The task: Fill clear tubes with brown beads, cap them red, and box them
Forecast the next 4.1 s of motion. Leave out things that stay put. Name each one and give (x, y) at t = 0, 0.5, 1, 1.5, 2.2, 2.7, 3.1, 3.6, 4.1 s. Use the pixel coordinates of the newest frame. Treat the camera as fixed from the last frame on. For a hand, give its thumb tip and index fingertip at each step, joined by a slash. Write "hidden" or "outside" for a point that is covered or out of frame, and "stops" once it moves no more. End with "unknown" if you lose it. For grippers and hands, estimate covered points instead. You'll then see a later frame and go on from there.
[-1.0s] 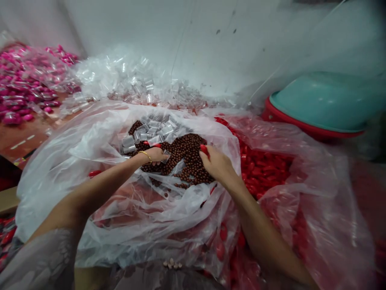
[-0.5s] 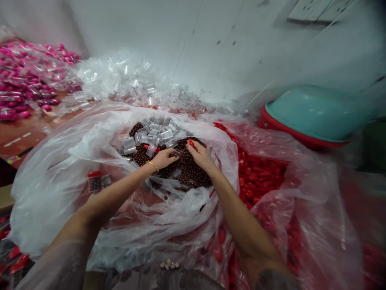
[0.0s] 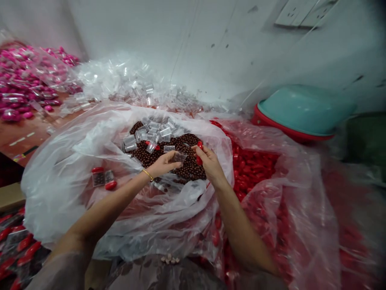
clear plastic tube: (179, 158) (188, 177) (185, 180) (184, 187) (180, 205) (133, 190) (100, 179) stops
red cap: (200, 146) (195, 168) (194, 175) (193, 184) (186, 205) (141, 187) (107, 173) stops
clear plastic tube: hidden hidden hidden hidden hidden hidden (151, 143) (159, 144) (168, 145)
left hand: (184, 166)/(182, 160) (195, 184)/(194, 179) (193, 185)/(192, 183) (196, 195)/(191, 194) (182, 207)/(180, 204) (126, 164)/(125, 157) (154, 149)/(149, 149) (171, 152)/(169, 154) (172, 150)/(172, 146)
right hand: (196, 147)/(192, 149) (203, 160)/(201, 159) (198, 182)/(195, 174) (200, 195)/(194, 186) (189, 184)/(182, 170) (235, 185)/(240, 179) stops

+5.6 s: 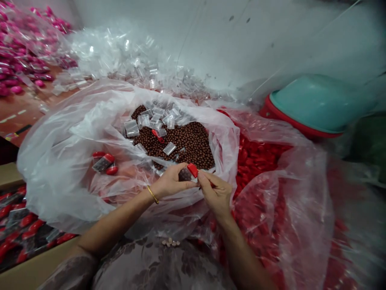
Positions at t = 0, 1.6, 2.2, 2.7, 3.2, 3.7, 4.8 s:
clear plastic tube: (185, 174) (100, 163) hidden hidden hidden hidden hidden
red cap: (192, 170) (107, 157) stops
clear plastic tube: (169, 148) (169, 148) (169, 146) (173, 143) (178, 139) (178, 156) (186, 171)
red cap: hidden hidden hidden hidden (208, 169) (198, 167) (195, 166)
left hand: (198, 182)/(191, 177) (113, 160)/(104, 159) (171, 148)/(164, 150) (178, 143)/(176, 147) (182, 146)/(182, 140) (183, 161)/(181, 159) (192, 177)/(189, 177)
right hand: (200, 175)/(194, 170) (244, 174)/(244, 168) (248, 167)/(248, 167) (264, 167)/(258, 169) (212, 159)/(210, 158) (206, 178)/(203, 175) (200, 173)/(197, 165)

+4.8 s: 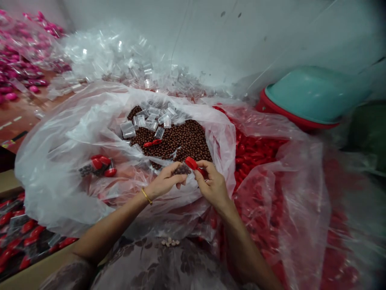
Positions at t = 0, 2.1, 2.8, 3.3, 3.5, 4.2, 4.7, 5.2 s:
clear plastic tube: (182, 169) hidden (113, 164) stops
red cap: (191, 164) hidden hidden (124, 164) stops
red cap: hidden hidden hidden hidden hidden (184, 156) (184, 154) (194, 147)

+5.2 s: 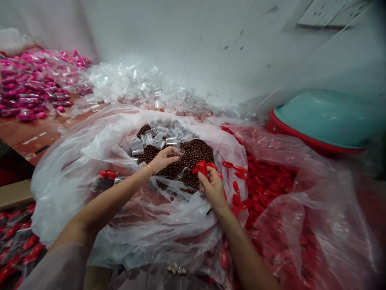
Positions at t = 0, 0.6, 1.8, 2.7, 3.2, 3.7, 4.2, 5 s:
clear plastic tube: (176, 151) (167, 168) (174, 176) (179, 187) (184, 199) (184, 199) (184, 205) (181, 225)
red cap: (202, 168) (184, 154) (187, 168) (188, 181) (192, 195) (190, 195) (189, 201) (188, 227)
left hand: (182, 159)/(179, 154) (170, 169)/(169, 169) (182, 182)/(180, 176) (190, 194)/(189, 186) (194, 204)/(190, 201) (194, 210)/(190, 203) (192, 212)/(187, 209) (183, 225)/(179, 220)
right hand: (198, 172)/(200, 172) (187, 158)/(185, 158) (188, 174)/(184, 166) (189, 187)/(184, 179) (194, 199)/(186, 197) (194, 203)/(187, 188) (191, 208)/(186, 194) (195, 201)/(184, 188)

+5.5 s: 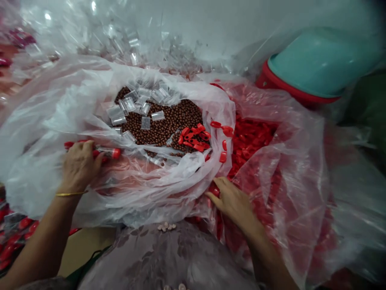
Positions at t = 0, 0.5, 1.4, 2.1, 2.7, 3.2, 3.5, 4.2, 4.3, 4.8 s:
clear plastic tube: hidden (144, 123) (162, 125) (162, 117) (168, 142) (173, 147) (175, 153) (179, 164) (182, 165) (179, 163)
red cap: hidden hidden (180, 142) (181, 140) (182, 144) (198, 142) (181, 145) (183, 156) stops
left hand: (104, 152)/(94, 144) (140, 124)/(145, 124) (166, 126)/(162, 132) (168, 123)/(165, 118) (178, 142)/(174, 141) (183, 151)/(180, 148) (184, 158)/(181, 156) (190, 170)/(186, 165) (190, 172)/(187, 165) (181, 169)/(181, 168)

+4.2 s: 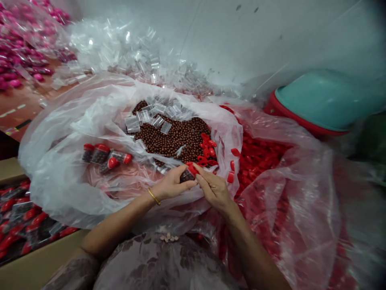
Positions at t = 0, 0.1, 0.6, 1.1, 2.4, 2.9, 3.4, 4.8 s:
clear plastic tube: (187, 176) (190, 178) (187, 175) (189, 180) (188, 193) (170, 188) (153, 184) hidden
red cap: (192, 168) (194, 170) (192, 170) (195, 178) (195, 193) (197, 203) (159, 182) hidden
left hand: (198, 183)/(194, 178) (197, 185)/(195, 177) (188, 181)/(188, 180) (192, 188)/(189, 186) (188, 193)/(186, 191) (188, 200)/(186, 200) (155, 184)/(152, 183) (173, 140)/(164, 135)
right hand: (198, 177)/(191, 163) (200, 176)/(192, 164) (195, 178)/(188, 164) (215, 165)/(195, 160) (192, 167)/(182, 167) (192, 175)/(179, 163) (198, 161)/(186, 158) (199, 165)/(196, 163)

